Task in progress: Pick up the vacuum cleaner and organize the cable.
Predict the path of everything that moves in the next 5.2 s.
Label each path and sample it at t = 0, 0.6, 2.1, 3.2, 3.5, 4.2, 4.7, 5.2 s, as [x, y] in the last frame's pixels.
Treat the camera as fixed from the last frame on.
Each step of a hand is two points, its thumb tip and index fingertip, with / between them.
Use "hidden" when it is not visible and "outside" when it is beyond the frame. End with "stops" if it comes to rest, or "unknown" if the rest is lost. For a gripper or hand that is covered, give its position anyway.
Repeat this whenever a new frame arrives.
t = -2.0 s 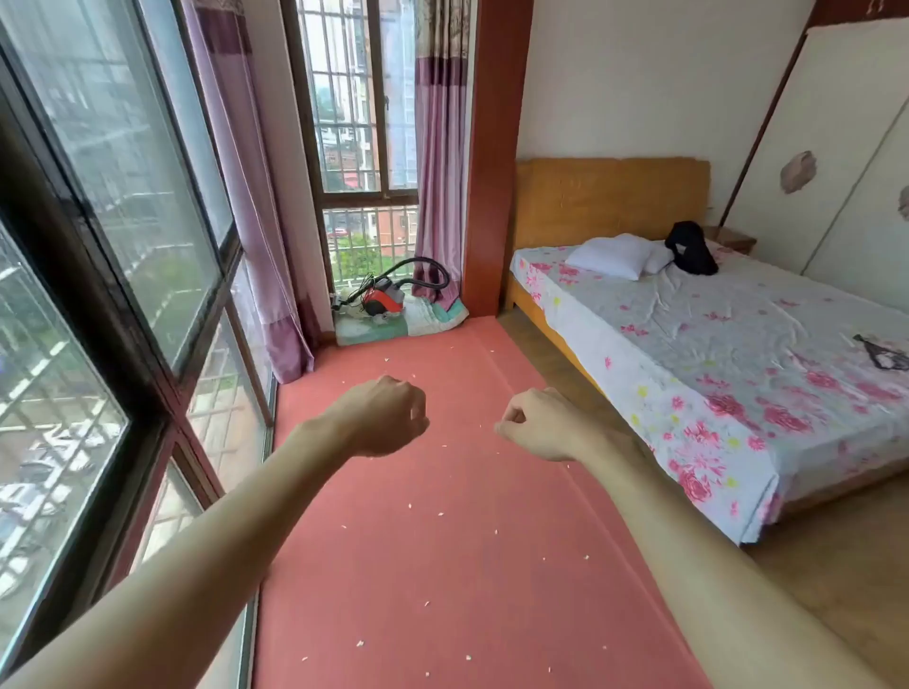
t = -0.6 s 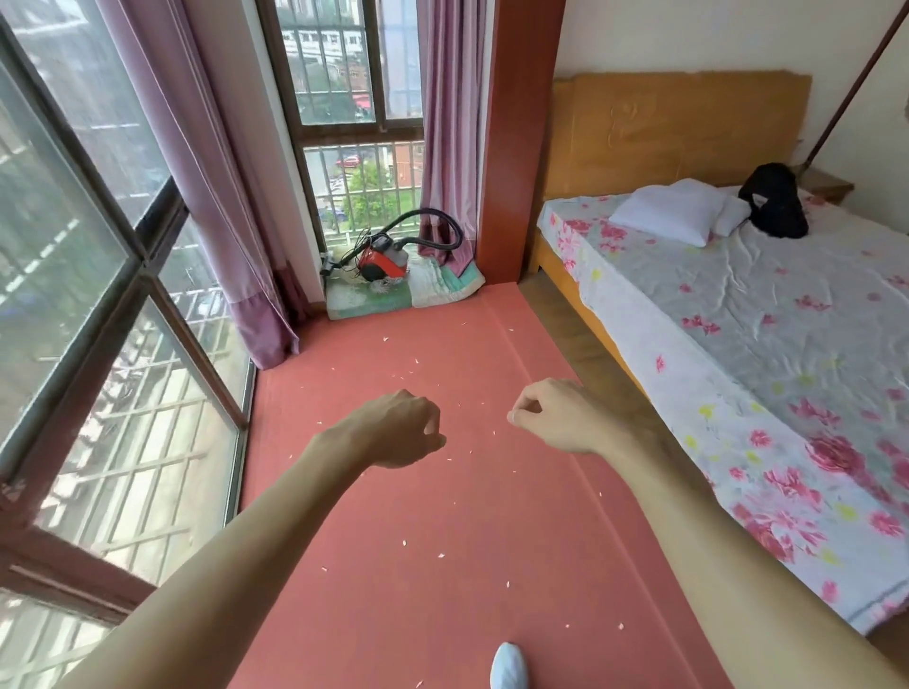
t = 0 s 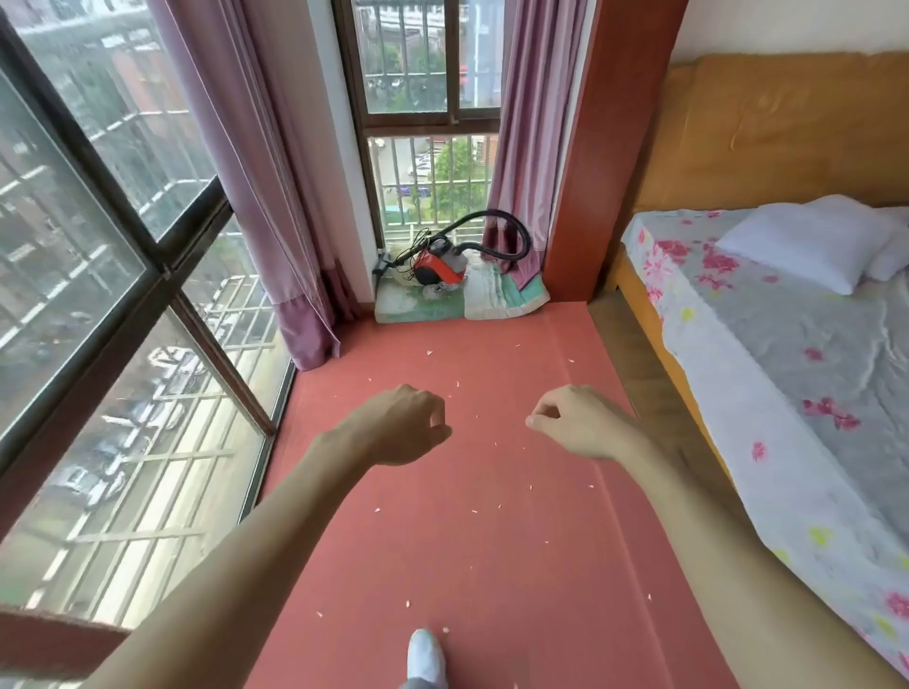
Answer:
black power cord with plug: [419, 244] [419, 244] [419, 244] [419, 244] [419, 244] [411, 251] [415, 267] [413, 256]
left hand: [447, 426]/[437, 434] [452, 267]/[444, 275] [433, 147]/[426, 155] [413, 153]/[409, 160] [402, 177]/[401, 183] [410, 249]/[411, 250] [418, 261]/[422, 267] [408, 254]/[409, 255]
right hand: [529, 416]/[534, 430] [499, 265]/[503, 276] [462, 142]/[472, 143] [443, 153]/[448, 159] [434, 174]/[439, 179] [418, 232]/[415, 229] [422, 246]/[422, 241] [425, 238]/[423, 237]

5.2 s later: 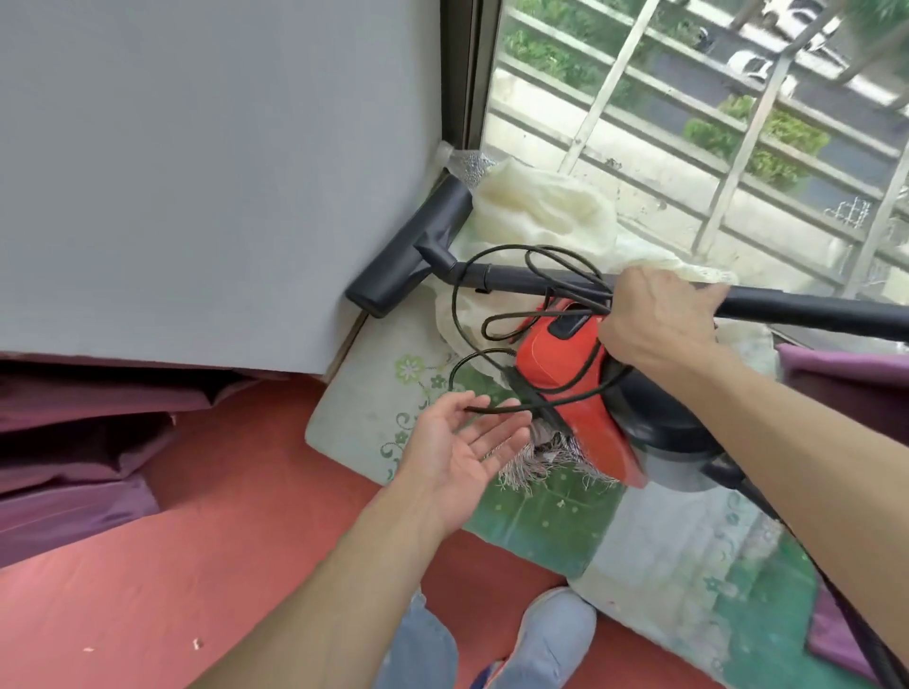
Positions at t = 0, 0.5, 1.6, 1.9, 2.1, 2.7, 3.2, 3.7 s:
red and black vacuum cleaner body: [618, 401] [618, 401] [618, 401] [597, 391] [596, 400] [600, 424] [575, 640] outside
black power cord with plug: [533, 327] [518, 329] [530, 442] [560, 400] [565, 407] [559, 421] [481, 614] outside
black suction tube with hose and floor nozzle: [639, 294] [639, 294] [639, 294] [639, 294] [639, 294] [630, 365] [720, 585] hidden
left hand: [484, 397]/[492, 398] [488, 404]/[494, 400] [568, 432]/[577, 402] [626, 397]/[639, 402] [625, 388]/[640, 406] [605, 393]/[621, 423] [550, 647]/outside unknown
right hand: [635, 317]/[629, 314] [591, 318]/[591, 326] [706, 400]/[704, 375] [650, 430]/[636, 438] [706, 380]/[685, 393] [734, 431]/[765, 422] outside unknown

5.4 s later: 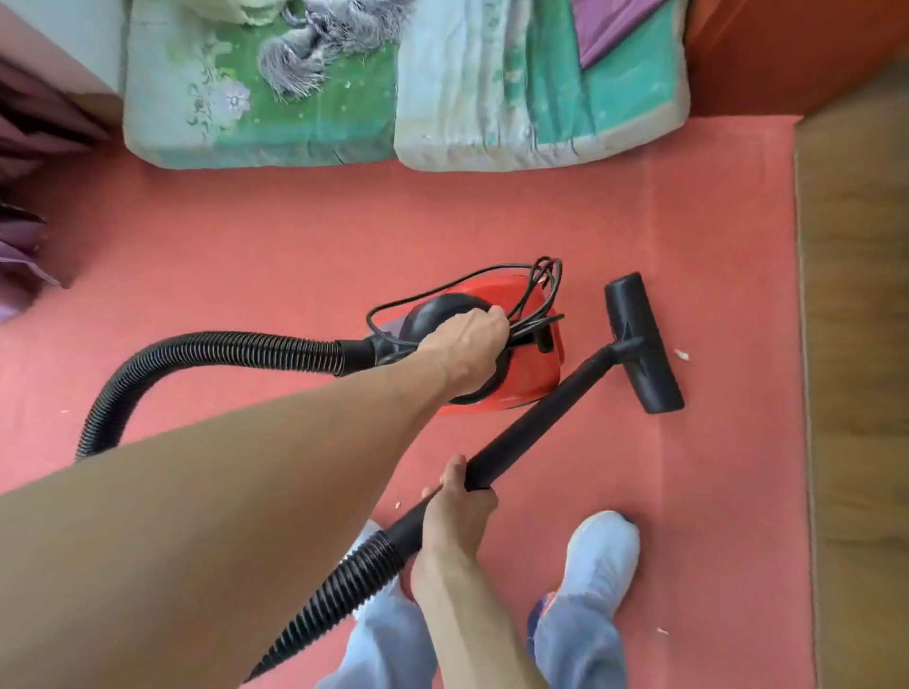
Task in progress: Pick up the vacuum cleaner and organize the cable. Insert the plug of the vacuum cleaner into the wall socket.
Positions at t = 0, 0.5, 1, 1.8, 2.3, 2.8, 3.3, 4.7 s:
black power cord with plug: hidden [478, 314] [428, 215] hidden hidden hidden hidden hidden

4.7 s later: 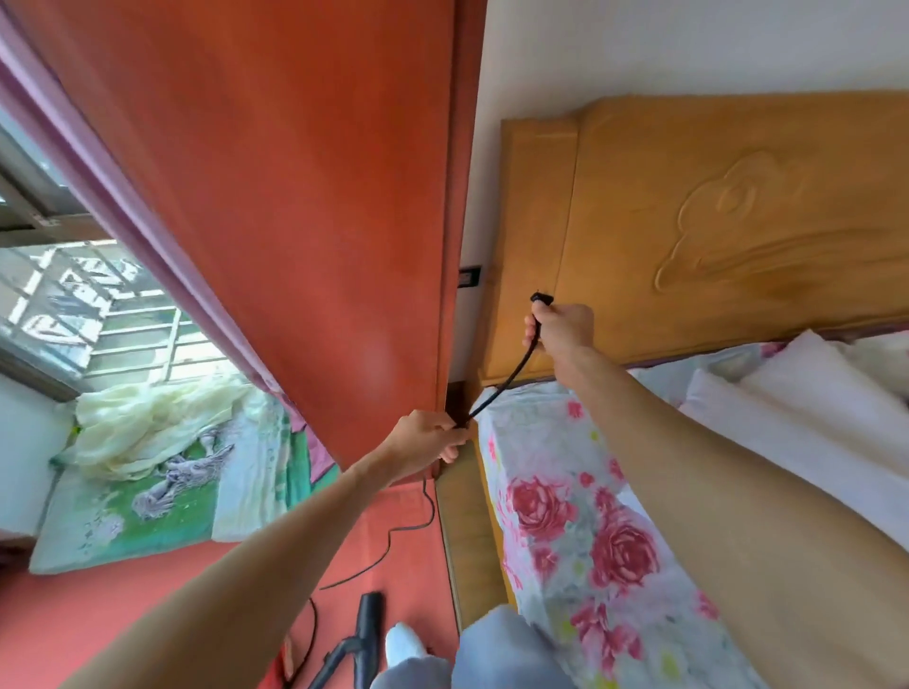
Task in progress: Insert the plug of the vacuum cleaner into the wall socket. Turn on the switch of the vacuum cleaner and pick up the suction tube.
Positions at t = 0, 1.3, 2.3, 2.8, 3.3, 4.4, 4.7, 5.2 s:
black power cord with plug: [462, 423] [462, 353] [456, 345] [450, 343] [462, 358] [380, 567] stops
left hand: [461, 434]/[458, 452] [459, 364]/[468, 368] [452, 363]/[463, 361] [443, 361]/[454, 360] [462, 359]/[470, 361] [275, 638]/[275, 638] outside outside
right hand: [535, 306]/[526, 315] [454, 283]/[445, 293] [451, 280]/[447, 286] [450, 280]/[449, 284] [444, 309]/[457, 297] [392, 550]/[398, 545] outside outside

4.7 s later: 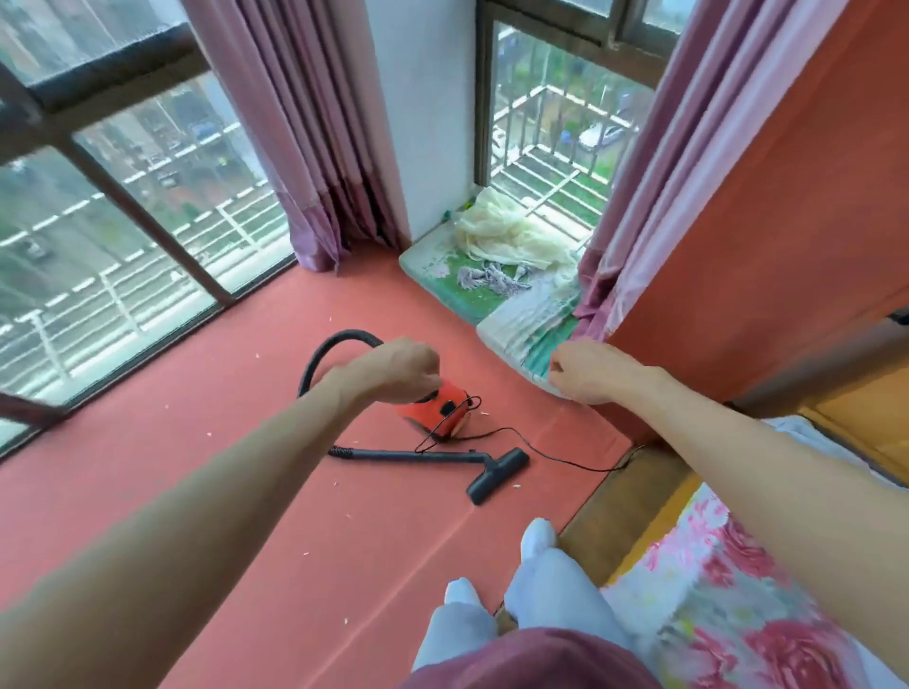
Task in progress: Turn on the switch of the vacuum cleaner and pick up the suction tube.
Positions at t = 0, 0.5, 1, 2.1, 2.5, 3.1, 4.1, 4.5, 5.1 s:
red and black vacuum cleaner body: [436, 406] [436, 406] [436, 406] [437, 411] [431, 413] [408, 393] [406, 384] stops
left hand: [429, 376]/[416, 388] [345, 346]/[343, 361] [341, 308]/[338, 322] [408, 372]/[413, 369] [429, 382]/[418, 381] [410, 371]/[394, 369] [396, 366]/[400, 363] [367, 410]/[367, 414] [342, 449]/[342, 449]
right hand: [560, 371]/[574, 380] [438, 311]/[445, 323] [413, 298]/[423, 313] [430, 398]/[430, 398] [428, 416]/[440, 404] [411, 399]/[420, 387] [417, 399]/[419, 399] [409, 415]/[410, 421] [392, 462]/[393, 467]

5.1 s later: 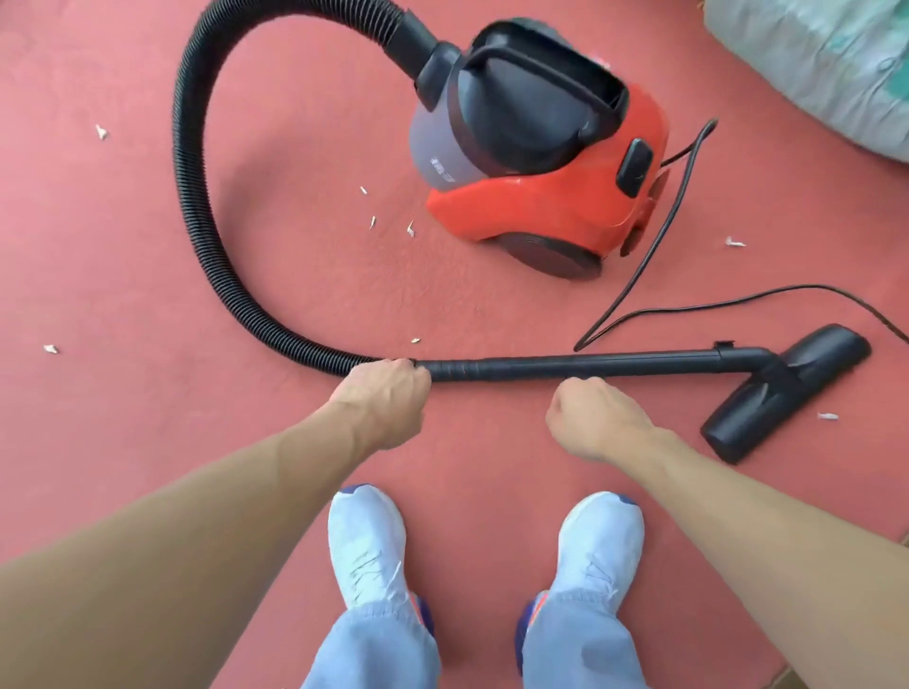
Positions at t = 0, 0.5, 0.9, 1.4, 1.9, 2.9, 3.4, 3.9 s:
black suction tube with hose and floor nozzle: [547, 367] [523, 379] [549, 387] [675, 440] hidden hidden hidden hidden
left hand: [411, 388]/[408, 384] [396, 392]/[403, 374] [398, 431]/[397, 398] outside/[399, 453] unknown
right hand: [566, 413]/[568, 425] [478, 364]/[481, 378] [482, 375]/[483, 391] [636, 391]/[639, 420] unknown

